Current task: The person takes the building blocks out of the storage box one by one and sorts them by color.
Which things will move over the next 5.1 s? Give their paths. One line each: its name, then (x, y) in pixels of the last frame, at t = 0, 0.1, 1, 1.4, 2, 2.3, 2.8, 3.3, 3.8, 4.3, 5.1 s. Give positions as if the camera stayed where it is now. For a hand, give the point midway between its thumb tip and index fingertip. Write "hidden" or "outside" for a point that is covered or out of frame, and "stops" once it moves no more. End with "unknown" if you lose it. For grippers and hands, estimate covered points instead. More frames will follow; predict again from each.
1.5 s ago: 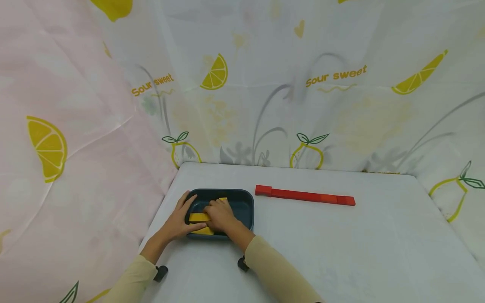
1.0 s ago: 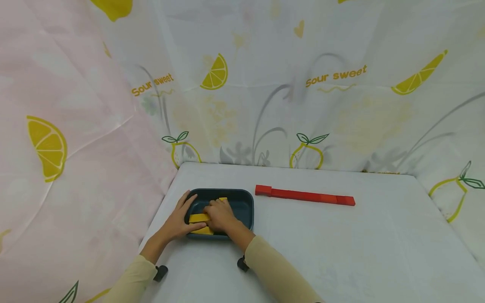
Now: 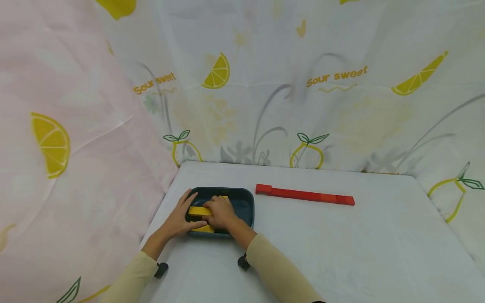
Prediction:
long yellow block: (202, 211) (201, 209) (243, 190) (265, 199) (272, 209) (267, 212) (262, 213) stops
right hand: (198, 212) (199, 209) (240, 192) (262, 199) (270, 211) (265, 213) stops

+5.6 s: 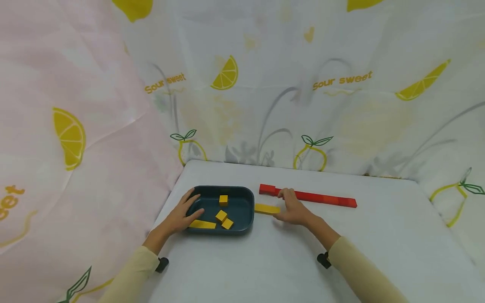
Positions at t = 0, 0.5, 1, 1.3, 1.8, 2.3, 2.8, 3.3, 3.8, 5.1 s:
right hand: (270, 206) (253, 210) (231, 212) (219, 216) (204, 226) (205, 228) (205, 227) (204, 227) stops

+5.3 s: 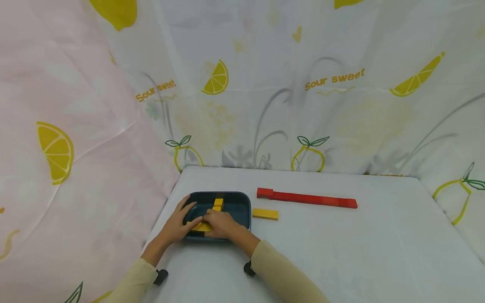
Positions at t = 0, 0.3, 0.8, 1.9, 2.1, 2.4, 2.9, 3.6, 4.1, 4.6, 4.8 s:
long yellow block: (201, 227) (200, 228) (201, 224) (242, 203) (259, 207) (284, 208) (293, 217) stops
right hand: (198, 230) (199, 229) (197, 227) (240, 206) (258, 210) (282, 212) (292, 220) stops

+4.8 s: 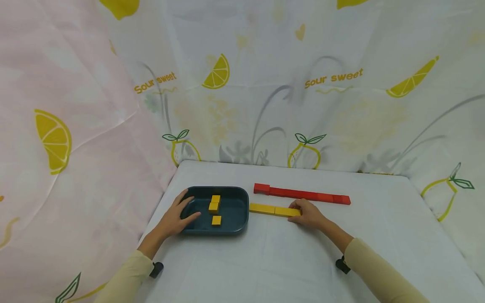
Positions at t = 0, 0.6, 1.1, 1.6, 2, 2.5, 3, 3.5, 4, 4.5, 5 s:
right hand: (285, 215) (284, 215) (284, 214) (284, 215) (284, 215) (285, 214) (284, 214) (246, 215) (215, 210) (211, 206) (210, 205)

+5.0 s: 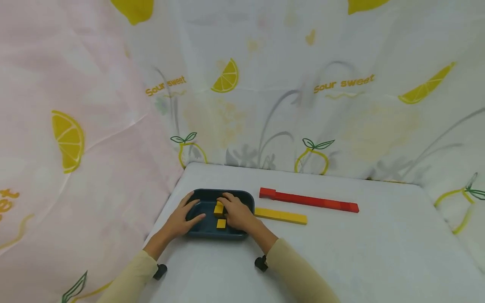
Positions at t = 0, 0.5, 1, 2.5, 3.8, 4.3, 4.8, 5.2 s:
yellow cube block: (221, 204) (220, 206) (221, 214) (222, 208) (219, 206) (232, 211) (272, 209) (292, 207)
right hand: (216, 207) (212, 213) (214, 217) (213, 211) (212, 209) (225, 214) (264, 212) (284, 211)

